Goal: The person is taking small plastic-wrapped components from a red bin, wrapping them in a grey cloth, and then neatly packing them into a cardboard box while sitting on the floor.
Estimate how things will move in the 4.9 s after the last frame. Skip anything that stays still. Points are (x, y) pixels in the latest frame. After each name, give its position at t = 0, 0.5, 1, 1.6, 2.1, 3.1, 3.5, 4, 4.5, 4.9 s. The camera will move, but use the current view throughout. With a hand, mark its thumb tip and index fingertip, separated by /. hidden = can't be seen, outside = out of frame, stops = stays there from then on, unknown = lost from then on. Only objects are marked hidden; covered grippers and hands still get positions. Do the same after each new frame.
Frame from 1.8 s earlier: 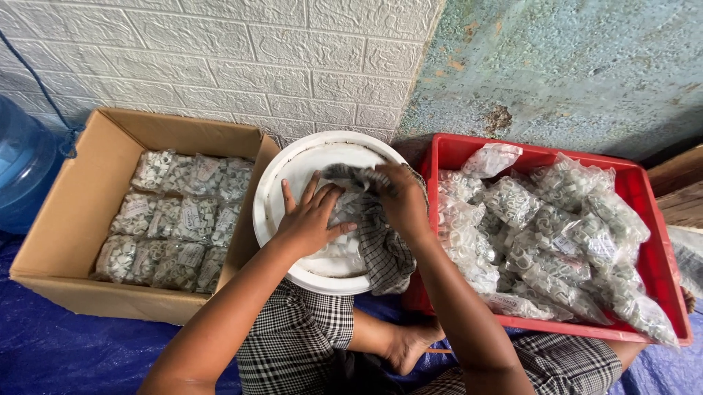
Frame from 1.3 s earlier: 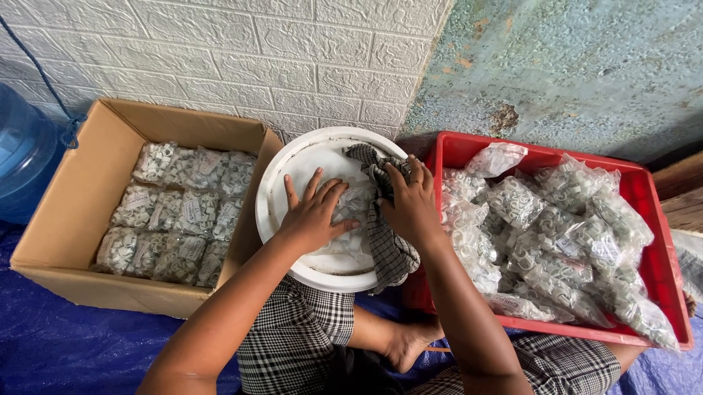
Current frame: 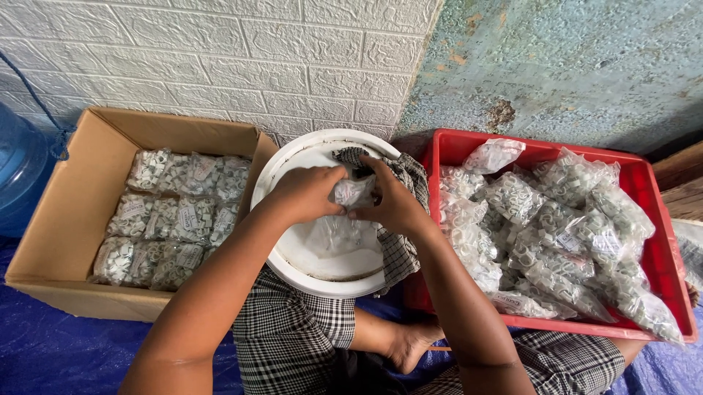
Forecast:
grey checked cloth: (404, 203) (404, 203) (404, 203) (387, 208) (370, 229) (369, 225) (367, 220) (365, 224) stops
clear bag of small white components: (351, 200) (350, 230) (348, 240) (345, 224) (342, 231) (341, 232) (332, 231) (334, 226) (332, 226) hidden
left hand: (340, 213)/(338, 182) (330, 242)/(334, 215) (355, 267)/(337, 202) (363, 246)/(341, 194) (350, 248)/(336, 203) (351, 239)/(343, 201) (348, 242)/(337, 203) (344, 236)/(338, 199) (339, 243)/(342, 199) (336, 239)/(361, 216)
right hand: (349, 216)/(363, 156) (363, 242)/(344, 202) (350, 276)/(332, 203) (390, 175)/(384, 164) (357, 198)/(351, 179) (357, 219)/(351, 198) (354, 228)/(341, 204) (357, 216)/(347, 201) (340, 207)/(331, 195) (335, 212)/(332, 206)

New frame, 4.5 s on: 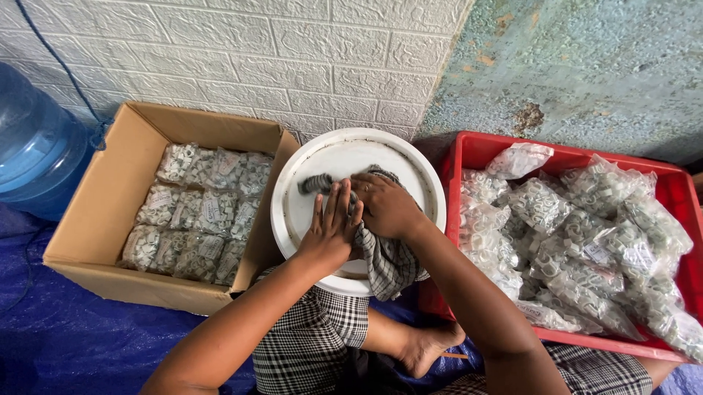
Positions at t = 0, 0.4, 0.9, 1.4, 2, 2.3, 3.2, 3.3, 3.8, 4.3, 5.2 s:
grey checked cloth: (382, 228) (382, 230) (386, 229) (381, 232) (387, 231) (388, 227) (384, 225) (385, 226) (378, 234) (373, 250) (382, 219)
clear bag of small white components: (351, 226) hidden hidden hidden hidden hidden hidden hidden (360, 211) (358, 219) hidden
left hand: (358, 243)/(363, 200) (354, 238)/(381, 217) (344, 233)/(383, 210) (343, 232)/(375, 201) (345, 236)/(379, 203) (341, 236)/(370, 193) (360, 207)/(370, 188) (357, 210)/(371, 183) (348, 210)/(377, 180) (357, 203)/(374, 185) (361, 240)/(365, 200)
right hand: (360, 207)/(351, 195) (355, 211)/(352, 206) (363, 205)/(365, 205) (370, 200)/(366, 196) (377, 211)/(377, 202) (379, 176)/(382, 168) (351, 237)/(375, 202) (358, 234)/(371, 212) (364, 248)/(361, 234) (368, 266)/(362, 252) (374, 223)/(380, 212)

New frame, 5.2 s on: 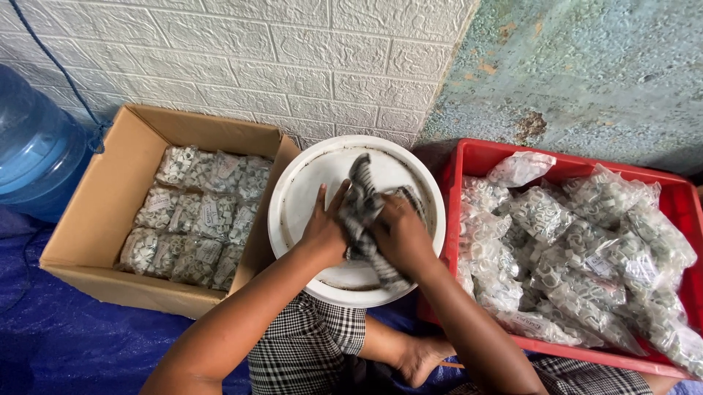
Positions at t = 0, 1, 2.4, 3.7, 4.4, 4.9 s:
grey checked cloth: (376, 222) (376, 228) (419, 185) (409, 194) (409, 194) (415, 195)
clear bag of small white components: hidden hidden (364, 217) (364, 183) (359, 227) (362, 227)
left hand: (355, 242)/(360, 203) (371, 225)/(359, 180) (373, 245)/(352, 189) (349, 191)/(348, 170) (360, 233)/(352, 217) (360, 230)/(356, 194)
right hand: (369, 226)/(375, 215) (360, 247)/(377, 235) (381, 185)/(381, 162) (368, 198)/(369, 171) (355, 275)/(358, 232) (356, 179)/(358, 179)

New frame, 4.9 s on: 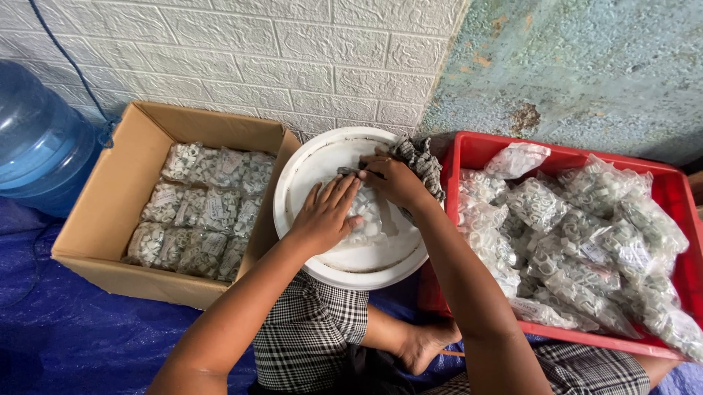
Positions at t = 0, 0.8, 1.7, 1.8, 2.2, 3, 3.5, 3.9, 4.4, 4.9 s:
grey checked cloth: (413, 171) (406, 180) (404, 189) (405, 186) (393, 178) (397, 190) (402, 193) (401, 195) (400, 185) (397, 166)
clear bag of small white components: (362, 214) (357, 216) (355, 226) (355, 227) (353, 228) (352, 229) (341, 235) (339, 233) (354, 221) (361, 223)
left hand: (361, 217)/(356, 183) (368, 245)/(351, 190) (378, 241)/(363, 184) (367, 243)/(361, 183) (371, 240)/(364, 187) (376, 247)/(358, 181) (367, 201)/(361, 182) (367, 200)/(360, 183) (371, 230)/(358, 177) (369, 248)/(359, 179)
right hand: (357, 167)/(359, 168) (352, 214)/(358, 177) (352, 254)/(361, 225) (348, 236)/(358, 221) (351, 238)/(355, 223) (358, 250)/(367, 226) (344, 256)/(343, 242) (318, 272)/(324, 252) (363, 214)/(370, 186) (351, 196)/(346, 181)

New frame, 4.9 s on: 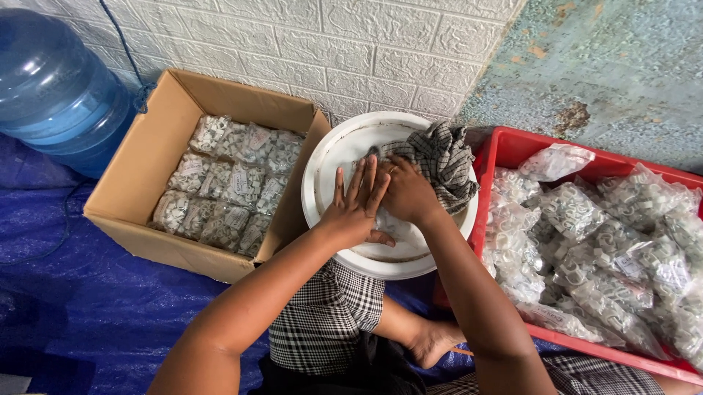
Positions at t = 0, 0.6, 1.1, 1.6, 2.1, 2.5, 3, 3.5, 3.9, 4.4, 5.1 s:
left hand: (391, 244)/(386, 173) (392, 245)/(392, 182) (391, 249)/(390, 184) (395, 250)/(375, 172) (391, 243)/(377, 169) (388, 240)/(372, 169) (390, 237)/(375, 168) (388, 240)/(373, 170) (383, 251)/(382, 174) (384, 245)/(381, 160) (377, 245)/(380, 170)
right hand: (376, 190)/(371, 173) (380, 202)/(372, 191) (379, 210)/(369, 199) (427, 183)/(415, 175) (394, 196)/(385, 170) (395, 206)/(389, 178) (376, 197)/(373, 177) (371, 165)/(367, 177) (383, 187)/(392, 143) (413, 199)/(408, 177) (368, 184)/(374, 184)

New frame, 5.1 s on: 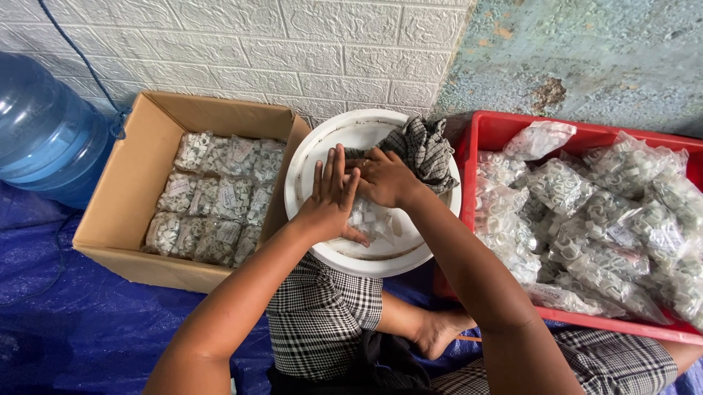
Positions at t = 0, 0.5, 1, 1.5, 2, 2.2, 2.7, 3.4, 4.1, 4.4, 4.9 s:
clear bag of small white components: (367, 210) (352, 206) (356, 205) (356, 206) (364, 202) (365, 201) (365, 200) (369, 208) (372, 210) (362, 198) (216, 183)
left hand: (364, 240)/(358, 166) (337, 196)/(358, 163) (354, 184)/(362, 160) (366, 180)/(361, 153) (379, 202)/(360, 157) (360, 205)/(360, 174) (375, 224)/(365, 167) (356, 240)/(367, 172) (359, 241)/(365, 176) (348, 225)/(354, 156) (221, 206)/(199, 149)
right hand: (349, 181)/(357, 181) (354, 199)/(354, 161) (354, 196)/(363, 180) (336, 221)/(361, 181) (346, 229)/(366, 170) (356, 209)/(372, 164) (357, 241)/(374, 165) (368, 239)/(376, 170) (367, 245)/(373, 171) (354, 232)/(364, 152) (220, 204)/(209, 145)

